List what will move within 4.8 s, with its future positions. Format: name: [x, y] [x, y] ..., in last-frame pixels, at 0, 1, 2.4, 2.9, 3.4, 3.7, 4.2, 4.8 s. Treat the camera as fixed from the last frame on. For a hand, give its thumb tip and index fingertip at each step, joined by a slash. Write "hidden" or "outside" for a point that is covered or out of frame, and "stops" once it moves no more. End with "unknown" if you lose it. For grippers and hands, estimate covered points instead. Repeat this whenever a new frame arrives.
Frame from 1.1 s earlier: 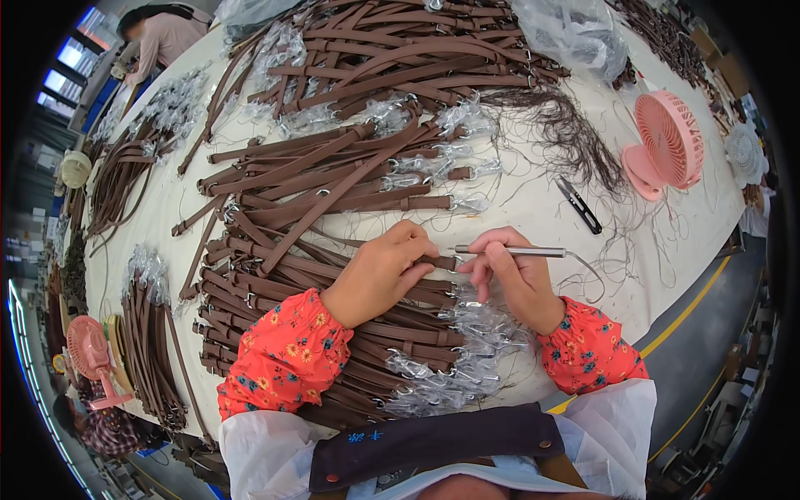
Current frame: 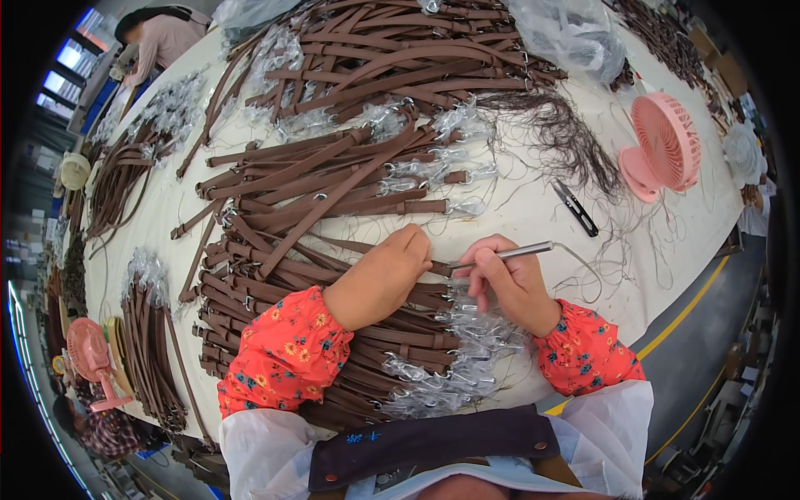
brown strap with metal clasp: [372, 209] [372, 209] [372, 209] [372, 209] [372, 209] [347, 226] [355, 243] [354, 244]
left hand: [423, 268]/[422, 256] [426, 267]/[424, 256] [431, 257]/[427, 252] [430, 259]/[427, 255] [418, 278]/[429, 259] [419, 258]/[427, 232] [427, 274]/[427, 264] [421, 272]/[427, 265]
right hand: [481, 251]/[464, 263] [476, 254]/[462, 268] [480, 249]/[464, 265] [478, 250]/[461, 264] [477, 260]/[459, 252] [486, 258]/[469, 245] [480, 254]/[464, 244] [484, 248]/[464, 253]

